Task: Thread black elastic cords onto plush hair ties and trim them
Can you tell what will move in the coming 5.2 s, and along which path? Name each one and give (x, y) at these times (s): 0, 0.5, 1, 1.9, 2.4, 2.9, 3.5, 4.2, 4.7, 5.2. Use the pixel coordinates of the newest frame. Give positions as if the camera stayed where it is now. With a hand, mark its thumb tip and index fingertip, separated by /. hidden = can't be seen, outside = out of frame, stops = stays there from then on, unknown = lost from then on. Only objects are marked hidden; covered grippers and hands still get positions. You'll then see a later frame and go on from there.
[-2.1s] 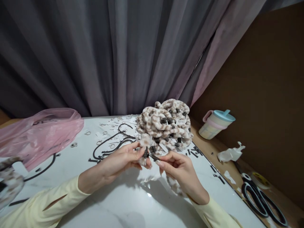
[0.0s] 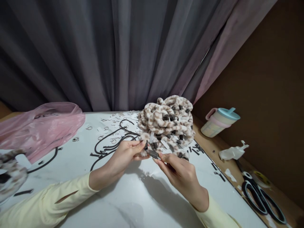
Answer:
leopard-print plush hair tie: (144, 144) (143, 145) (142, 143) (139, 137) stops
pink-handled thread snips: (158, 157) (155, 157) (152, 153) (152, 149) (152, 147) stops
left hand: (150, 141)/(154, 149) (150, 142)/(153, 150) (148, 141)/(150, 148) (144, 130)/(144, 138) (143, 129)/(146, 136) (143, 130)/(147, 136) (144, 130)/(147, 137) (144, 129)/(147, 138) (143, 130)/(144, 138) (145, 132)/(145, 139)
right hand: (159, 161)/(161, 164) (155, 161)/(157, 164) (152, 158)/(153, 164) (151, 150)/(157, 157) (153, 150)/(156, 156) (151, 152)/(153, 151) (151, 153)/(153, 155) (153, 151)/(154, 155) (152, 151)/(154, 155) (153, 152)/(156, 157)

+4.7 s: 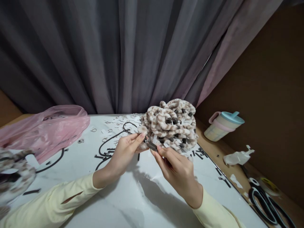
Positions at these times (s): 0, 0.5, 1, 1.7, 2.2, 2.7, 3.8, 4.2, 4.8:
leopard-print plush hair tie: (143, 139) (143, 139) (143, 140) (139, 137) (136, 134) (134, 132) (135, 130) (139, 133) (138, 134)
pink-handled thread snips: (155, 148) (156, 149) (153, 150) (151, 144) (147, 145) (146, 142) (154, 146) (155, 143) (152, 143)
left hand: (147, 133)/(148, 141) (149, 135)/(149, 142) (151, 138)/(151, 147) (147, 127)/(143, 135) (143, 132)/(140, 137) (142, 128)/(140, 132) (141, 122)/(142, 129) (144, 126)/(146, 134) (144, 127)/(146, 133)
right hand: (156, 154)/(158, 158) (157, 155)/(160, 160) (155, 156)/(158, 163) (151, 147)/(156, 157) (147, 150)/(150, 156) (146, 146)/(148, 153) (150, 145)/(158, 155) (152, 143)/(160, 152) (150, 143)/(161, 153)

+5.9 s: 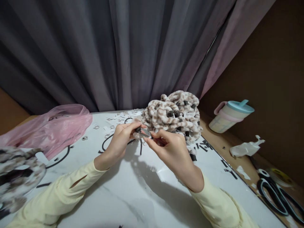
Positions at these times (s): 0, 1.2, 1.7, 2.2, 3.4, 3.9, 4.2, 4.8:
leopard-print plush hair tie: (138, 130) (135, 132) (138, 131) hidden (130, 193) (135, 193) (134, 191) (137, 197)
pink-handled thread snips: (152, 136) (148, 138) (151, 136) (172, 133) (162, 165) stops
right hand: (148, 138)/(157, 145) (145, 138)/(151, 147) (148, 136)/(153, 141) (168, 133)/(177, 141) (132, 182)/(130, 172) (139, 179)/(141, 179) (136, 181)/(134, 176) (136, 179)/(138, 188)

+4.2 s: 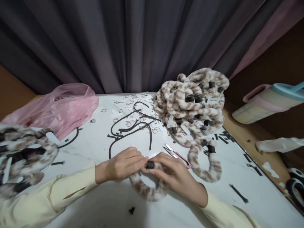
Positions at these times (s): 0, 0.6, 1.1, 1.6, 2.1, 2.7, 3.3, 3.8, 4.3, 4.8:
leopard-print plush hair tie: (149, 182) (152, 189) (150, 182) (148, 177) (150, 173) (152, 174) (150, 165) (154, 165) (149, 168) (149, 169)
left hand: (143, 168)/(148, 161) (149, 174)/(149, 167) (145, 165)/(154, 160) (142, 163)/(153, 164) (140, 165)/(150, 161) (142, 175)/(156, 165) (148, 164)/(153, 161) (148, 167)/(157, 154) (144, 154)/(136, 165) (140, 164)/(153, 162)
right hand: (151, 172)/(148, 165) (152, 172)/(152, 178) (155, 168)/(151, 173) (160, 175)/(153, 163) (156, 165)/(153, 172) (154, 168)/(151, 175) (161, 162)/(157, 169) (157, 159)/(166, 173) (156, 163)/(164, 176) (155, 164)/(159, 176)

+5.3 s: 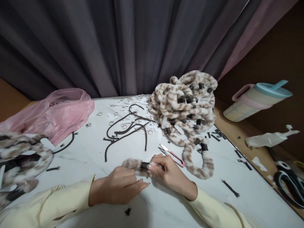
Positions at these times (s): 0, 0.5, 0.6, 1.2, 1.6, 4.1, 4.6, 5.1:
leopard-print plush hair tie: (138, 168) (138, 167) (138, 167) (139, 167) (143, 168) (140, 161) (140, 161) (140, 158)
left hand: (142, 184)/(137, 191) (140, 175)/(142, 180) (139, 175)/(142, 181) (140, 174)/(135, 183) (143, 172)/(142, 157) (168, 187)/(174, 185) (167, 180)/(169, 170) (160, 161)/(150, 159)

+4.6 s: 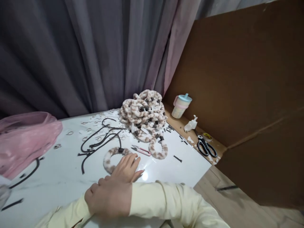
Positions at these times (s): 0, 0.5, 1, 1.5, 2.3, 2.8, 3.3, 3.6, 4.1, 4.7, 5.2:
leopard-print plush hair tie: (117, 160) (116, 158) (111, 154) (113, 152) (116, 149) (116, 150) (114, 154) (114, 155) (113, 154) (113, 153) (114, 151)
black elastic cord: (97, 148) (97, 148) (97, 148) (89, 145) (136, 141) (133, 142) (144, 145) (145, 146) (147, 146) (138, 141) (134, 147)
left hand: (139, 168)/(140, 161) (132, 157)/(125, 158) (122, 158)/(126, 150) (124, 157)/(126, 153) (126, 154)/(125, 151) (119, 143)/(123, 144) (120, 145)/(124, 144) (122, 147)/(125, 146) (124, 147)/(125, 150) (122, 148)/(121, 147) (122, 147)/(120, 151)

